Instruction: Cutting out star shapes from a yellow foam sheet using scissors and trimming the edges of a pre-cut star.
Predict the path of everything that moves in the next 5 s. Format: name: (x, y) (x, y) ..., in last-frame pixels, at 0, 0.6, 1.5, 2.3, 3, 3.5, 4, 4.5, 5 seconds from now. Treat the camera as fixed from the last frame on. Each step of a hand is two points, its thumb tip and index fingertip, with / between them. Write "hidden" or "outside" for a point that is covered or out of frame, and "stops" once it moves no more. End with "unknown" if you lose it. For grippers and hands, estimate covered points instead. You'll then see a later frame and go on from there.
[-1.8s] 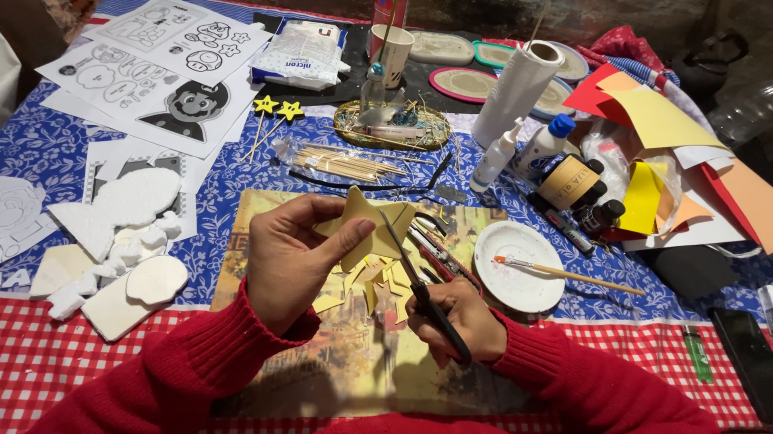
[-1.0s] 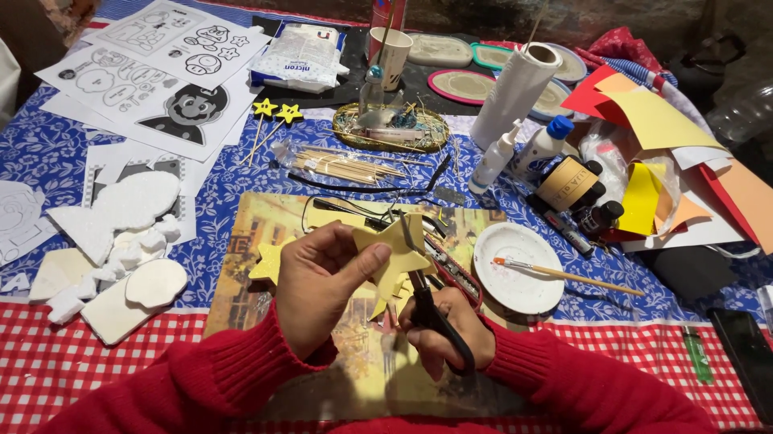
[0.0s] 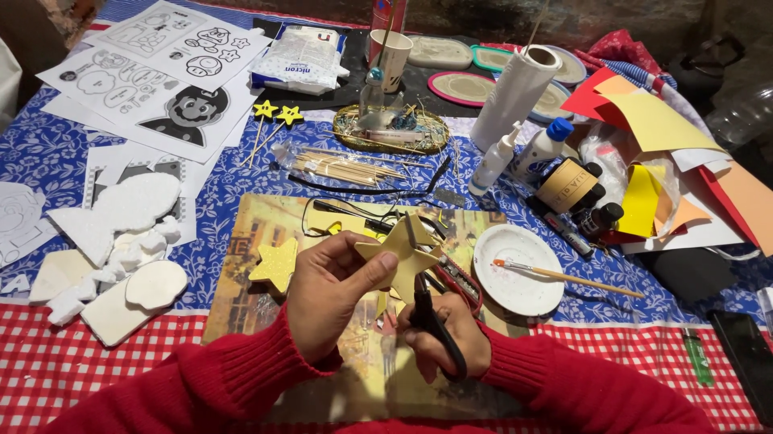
thin yellow foam star: (400, 257) (400, 257) (396, 261) (386, 255) (358, 244) (364, 251) (387, 263) (384, 260) (369, 245)
left hand: (387, 259)/(388, 251) (387, 261)/(388, 251) (383, 259)/(385, 258) (376, 251)/(379, 244) (363, 239)/(366, 229) (368, 243)/(371, 238) (384, 257)/(390, 255) (383, 254)/(388, 251) (367, 239)/(371, 231)
right hand: (414, 335)/(407, 339) (414, 330)/(407, 331) (415, 327)/(409, 329) (416, 326)/(416, 328) (415, 323)/(416, 326) (416, 324)/(414, 322) (417, 318)/(416, 320) (415, 315)/(416, 315) (413, 319)/(409, 319)

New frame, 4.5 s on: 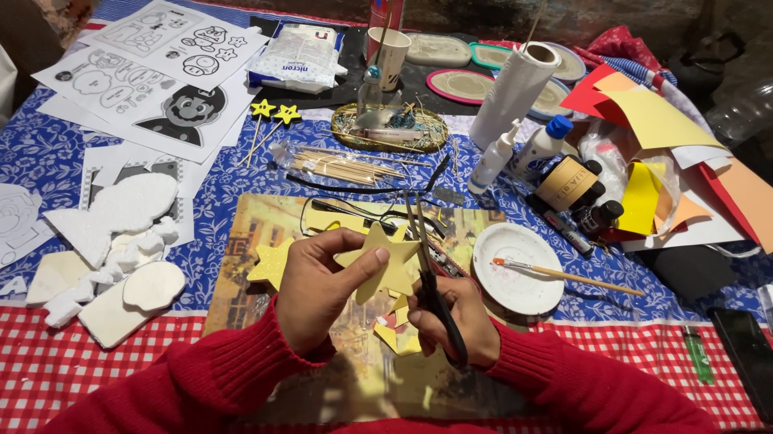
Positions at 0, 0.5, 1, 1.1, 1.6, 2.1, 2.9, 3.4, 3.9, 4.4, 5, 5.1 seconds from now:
thin yellow foam star: (382, 259) (366, 244) (367, 244) (369, 245) (387, 265) (380, 254) (375, 260) (382, 270) (371, 249) (366, 240) (379, 246) (380, 247)
left hand: (381, 253)/(386, 251) (365, 239)/(369, 230) (371, 245)/(365, 225) (374, 247)/(370, 227) (392, 264)/(390, 251) (385, 259)/(383, 238) (386, 262)/(388, 243) (392, 275)/(397, 261) (380, 257)/(379, 233) (371, 249)/(369, 227) (382, 261)/(382, 233) (382, 264)/(381, 234)

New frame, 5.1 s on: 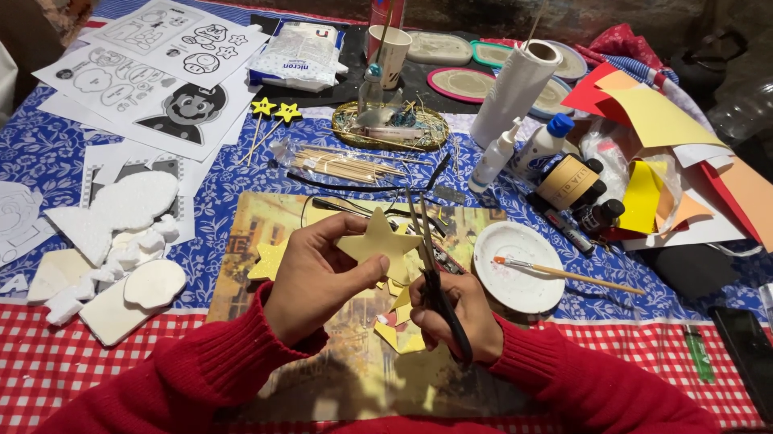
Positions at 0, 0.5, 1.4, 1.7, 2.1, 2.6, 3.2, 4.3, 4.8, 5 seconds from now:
thin yellow foam star: (380, 245) (376, 241) (382, 247) (383, 248) (383, 248) (382, 248) (367, 232) (382, 248) (391, 257) (396, 264)
left hand: (383, 261)/(382, 232) (383, 258)/(376, 228) (390, 261)/(382, 233) (391, 263)/(386, 236) (390, 263)/(387, 235) (391, 262)/(385, 235) (373, 242)/(368, 216) (381, 252)/(385, 235) (392, 261)/(395, 247) (395, 267)/(398, 253)
right hand: (418, 315)/(414, 305) (416, 309)/(414, 306) (417, 314)/(413, 299) (414, 310)/(412, 295) (416, 311)/(412, 289) (414, 310)/(412, 295) (407, 317)/(413, 311) (413, 310)/(413, 304) stops

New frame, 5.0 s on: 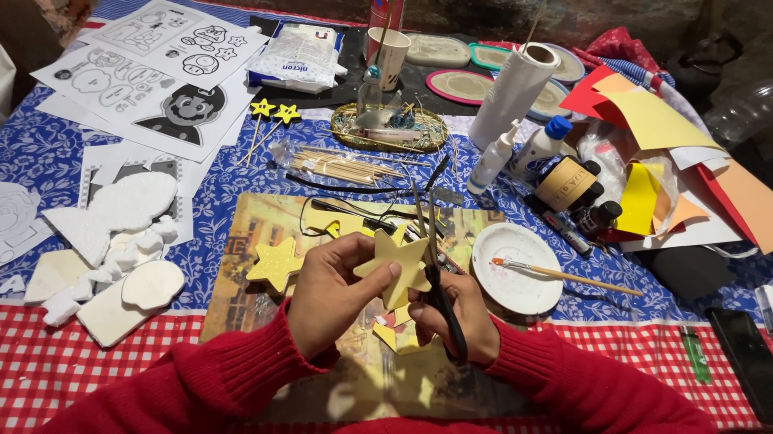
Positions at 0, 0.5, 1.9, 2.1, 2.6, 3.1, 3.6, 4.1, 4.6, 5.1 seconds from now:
black-handled scissors: (432, 275) (431, 273) (426, 276) (423, 276) (435, 266) (429, 273) (429, 273) (425, 273) (416, 279) (423, 270)
thin yellow foam star: (395, 265) (390, 261) (376, 244) (370, 237) (364, 233) (391, 260) (399, 269) (373, 240) (359, 225) (362, 216)
left hand: (394, 268)/(397, 254) (391, 266)/(394, 253) (378, 250)/(375, 233) (373, 242)/(366, 244) (370, 236)/(369, 221) (391, 263)/(394, 254) (396, 268)/(397, 266) (375, 244)/(369, 227) (360, 227)/(358, 210) (362, 230)/(354, 205)
right hand: (415, 312)/(411, 300) (414, 305)/(414, 306) (408, 308)/(414, 311) (407, 309)/(408, 307) (415, 291)/(414, 294) (415, 309)/(406, 298) (416, 308)/(408, 298) (412, 311)/(410, 308) (399, 316)/(408, 311) (417, 304)/(409, 298)

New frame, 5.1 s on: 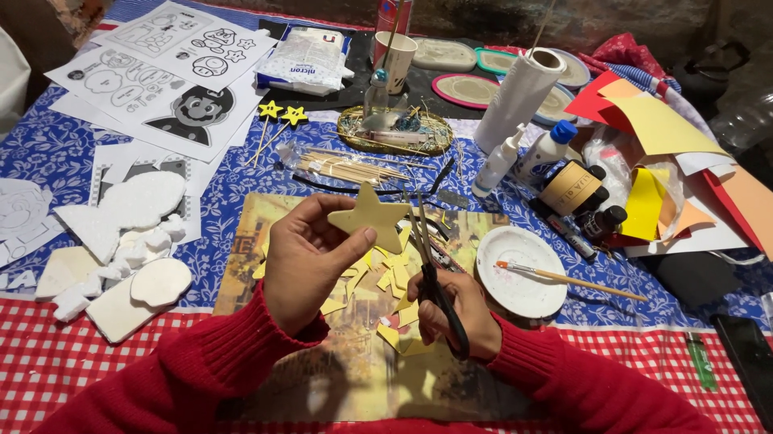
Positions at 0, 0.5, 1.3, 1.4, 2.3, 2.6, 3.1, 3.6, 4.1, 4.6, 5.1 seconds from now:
black-handled scissors: (429, 272) (426, 299) (443, 342) stops
thin yellow foam star: (370, 218) (366, 212) (395, 304) (392, 297) (406, 265) (405, 257) (413, 241) (422, 260) (409, 279) (408, 287) (408, 288)
thick white and yellow foam star: (261, 263) (261, 263) (261, 263) (261, 263) (261, 263) (291, 278) (289, 267) (381, 263) (428, 297) (418, 301) (414, 303)
left hand: (369, 233)/(361, 207) (361, 226)/(356, 205) (364, 319)/(364, 334) (362, 325)/(365, 325) (286, 249)/(279, 222) (308, 283)/(285, 240) (305, 280)/(277, 249) (363, 267)/(364, 209) (400, 320)/(413, 251) (401, 329)/(414, 258) (404, 329)/(413, 260)
right hand: (422, 306)/(414, 300) (421, 347)/(467, 322) (435, 302)/(418, 288) (424, 302)/(417, 289) (441, 267)/(435, 258) (437, 259)/(434, 252) (444, 246)/(440, 237) (457, 260)/(447, 252) (439, 282)/(434, 272) (425, 287)/(426, 279) (422, 315)/(422, 291)

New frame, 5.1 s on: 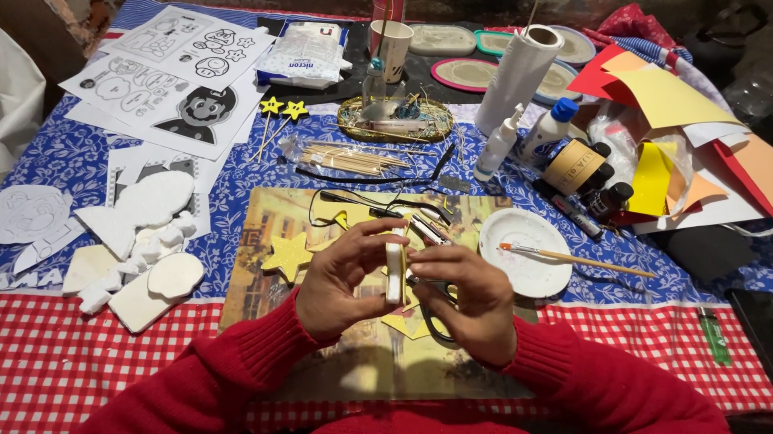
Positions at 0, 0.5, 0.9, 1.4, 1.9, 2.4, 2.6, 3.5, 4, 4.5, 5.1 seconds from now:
thin yellow foam star: (403, 268) (388, 271) (391, 270) (408, 266) (399, 254) (399, 254) (398, 256) (398, 260) (396, 263) stops
thick white and yellow foam star: (394, 270) (396, 269) (402, 265) (416, 260) (395, 245) (396, 247) (393, 247) (396, 252) (395, 253) stops
left hand: (401, 308)/(406, 241) (399, 298)/(402, 246) (398, 291)/(409, 256) (397, 282)/(408, 240) (394, 296)/(387, 226) (395, 301)/(382, 224) (375, 272)/(384, 235) (382, 270)/(383, 243) (382, 269)/(383, 247) (367, 249)/(366, 241) (383, 267)/(382, 248)
right hand: (418, 294)/(416, 270) (418, 330)/(410, 281) (425, 323)/(418, 279) (417, 281)/(418, 259) (430, 251)/(418, 242) (428, 251)/(416, 243) (426, 251)/(413, 241) (419, 262)/(411, 248) (416, 263)/(408, 250) stops

